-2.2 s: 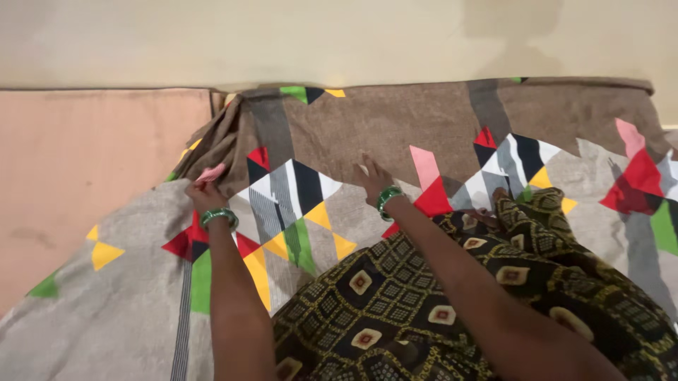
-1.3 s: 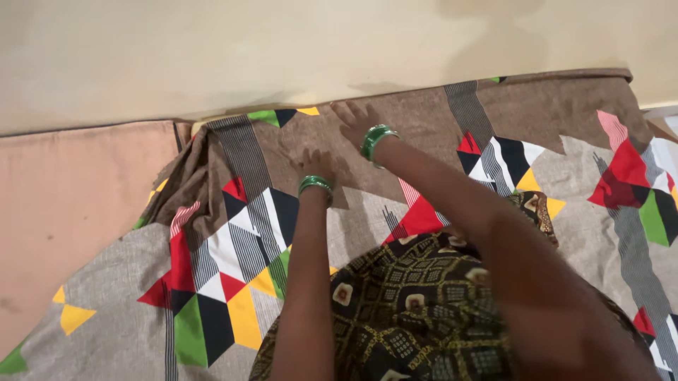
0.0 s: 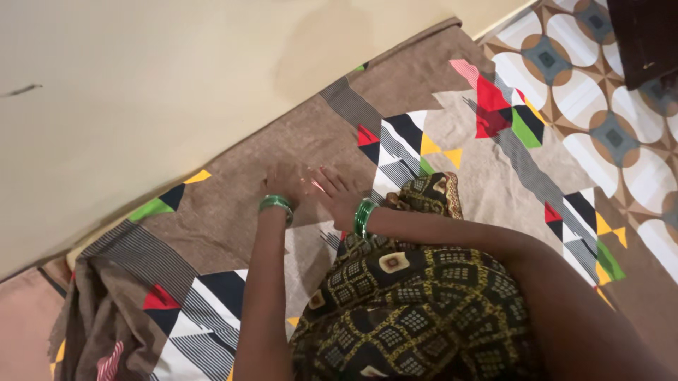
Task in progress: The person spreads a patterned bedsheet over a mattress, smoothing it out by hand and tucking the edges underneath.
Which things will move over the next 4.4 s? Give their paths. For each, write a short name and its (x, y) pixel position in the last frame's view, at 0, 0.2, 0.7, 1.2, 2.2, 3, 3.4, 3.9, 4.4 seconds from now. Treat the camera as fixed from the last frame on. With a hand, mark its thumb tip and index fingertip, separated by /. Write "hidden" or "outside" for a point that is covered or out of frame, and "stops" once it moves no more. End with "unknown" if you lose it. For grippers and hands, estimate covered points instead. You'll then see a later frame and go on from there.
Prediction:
brown and grey geometric patterned bedsheet: (366, 196) (377, 178) (380, 165) (390, 148) (418, 170) (429, 180) (445, 182) (448, 183) (455, 181)
left hand: (304, 186)/(297, 164) (295, 194)/(281, 172) (281, 187)/(258, 166) (283, 184)/(260, 164) (287, 212)/(270, 193) (282, 204)/(263, 188) (292, 218)/(279, 199) (283, 216)/(265, 201) (285, 215)/(267, 199)
right hand: (341, 222)/(313, 188) (337, 204)/(313, 171) (340, 185)/(336, 142) (338, 156)/(330, 121) (343, 178)/(342, 145) (307, 194)/(307, 166) (318, 227)/(314, 194) (326, 232)/(317, 194) (330, 225)/(321, 189)

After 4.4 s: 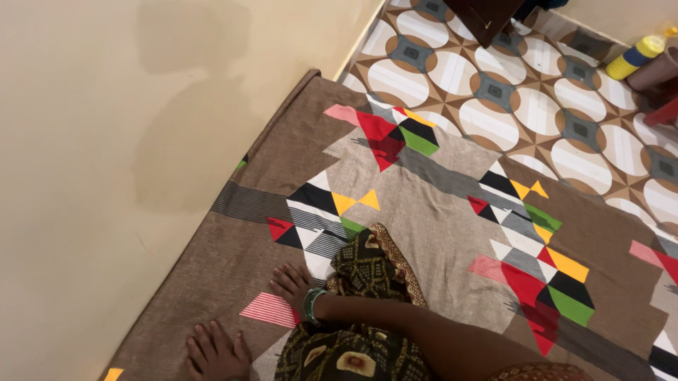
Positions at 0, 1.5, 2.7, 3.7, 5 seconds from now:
brown and grey geometric patterned bedsheet: (408, 228) (287, 328) (279, 356) (281, 359) (272, 376)
left hand: (238, 334)/(211, 324) (220, 358)/(196, 341) outside/(211, 376) outside outside
right hand: (293, 318)/(272, 282) (246, 309)/(221, 285) (243, 327)/(216, 313) outside/(193, 371) outside/(188, 373)

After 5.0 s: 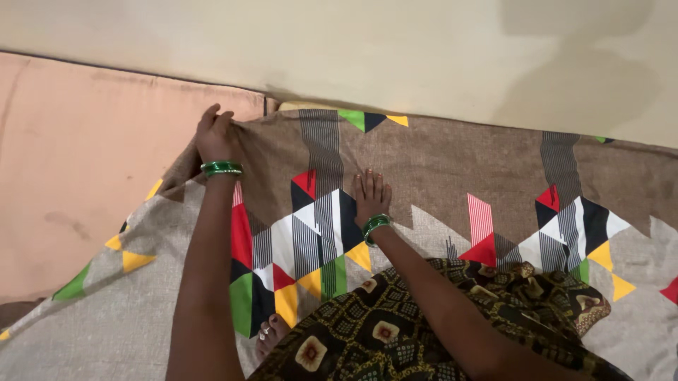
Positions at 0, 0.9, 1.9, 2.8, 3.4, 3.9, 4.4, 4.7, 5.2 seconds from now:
brown and grey geometric patterned bedsheet: (413, 228) (410, 225) (410, 224) (400, 227) (393, 211) (396, 219) (399, 228) (396, 229) (396, 236)
left hand: (226, 124)/(229, 115) (256, 141)/(238, 120) (254, 99)/(251, 101) (302, 175)/(290, 175) (314, 183)/(303, 181) (281, 152)/(280, 150) (273, 98)/(277, 91) (268, 81)/(268, 82) (264, 90)/(263, 90)
right hand: (361, 212)/(360, 174) (362, 215)/(352, 177) (360, 214)/(354, 176) (393, 180)/(384, 169) (381, 171)/(370, 151) (385, 156)/(377, 130) (401, 149)/(390, 115) (391, 150)/(388, 120) (384, 149)/(388, 121)

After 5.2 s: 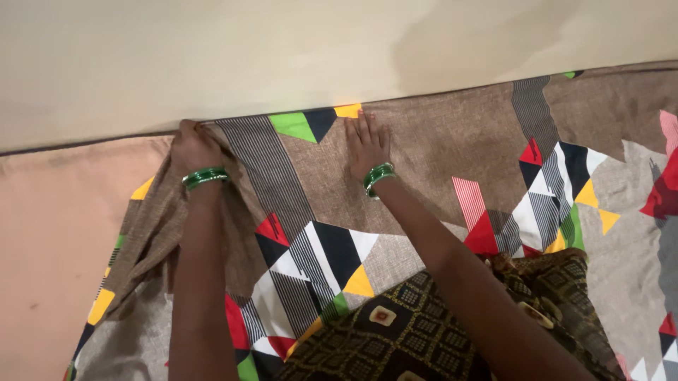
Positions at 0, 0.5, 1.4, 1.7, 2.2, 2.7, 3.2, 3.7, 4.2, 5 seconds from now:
left hand: (198, 126)/(196, 125) (259, 151)/(241, 131) (283, 140)/(258, 121) (276, 138)/(254, 120) (318, 159)/(307, 129) (318, 159)/(308, 130) (317, 158)/(309, 131) (317, 158)/(308, 131) (318, 161)/(308, 132) (321, 226)/(319, 193)
right hand: (354, 150)/(350, 117) (354, 151)/(350, 115) (355, 138)/(351, 110) (364, 151)/(367, 116) (361, 153)/(362, 110) (394, 156)/(392, 114) (399, 136)/(412, 109) (401, 135)/(412, 101) (360, 201)/(373, 165) (346, 241)/(350, 198)

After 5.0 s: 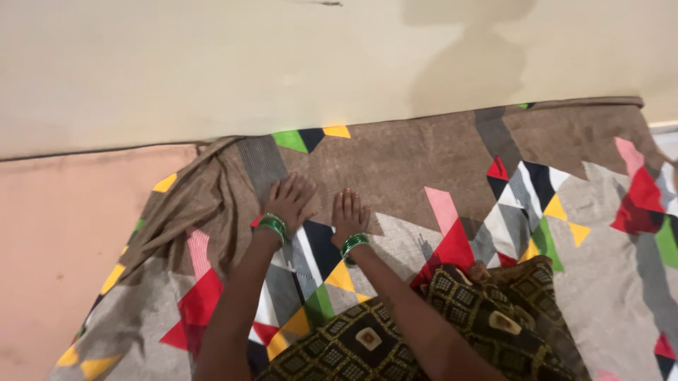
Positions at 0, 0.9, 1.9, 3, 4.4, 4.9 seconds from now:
brown and grey geometric patterned bedsheet: (381, 238) (353, 279) (360, 267) (355, 270) (347, 262) (361, 264)
left hand: (314, 212)/(314, 184) (228, 246)/(215, 246) (191, 240)/(183, 233) (168, 229)/(158, 226) (155, 184)/(153, 178) (212, 181)/(206, 170)
right hand: (337, 232)/(341, 193) (341, 250)/(343, 212) (320, 293)/(298, 258) (314, 288)/(292, 259) (314, 284)/(287, 250) (312, 289)/(284, 252)

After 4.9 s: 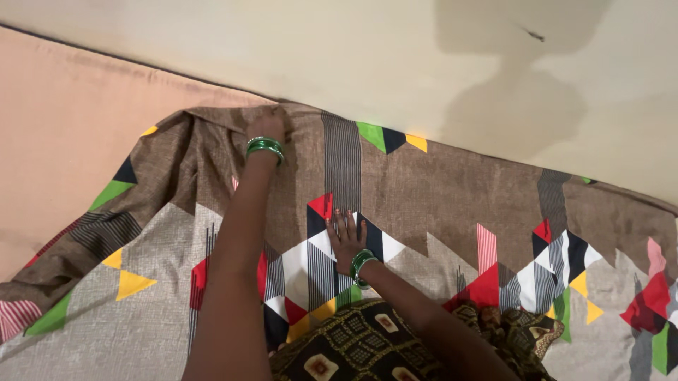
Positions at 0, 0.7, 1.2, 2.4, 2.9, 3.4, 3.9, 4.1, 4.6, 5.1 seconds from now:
left hand: (280, 127)/(278, 115) (284, 136)/(282, 128) (284, 99)/(280, 101) (296, 99)/(293, 97) (332, 147)/(330, 135) (346, 151)/(341, 124) (290, 176)/(279, 146) (272, 171)/(266, 141) (289, 160)/(280, 130) (258, 181)/(245, 146)

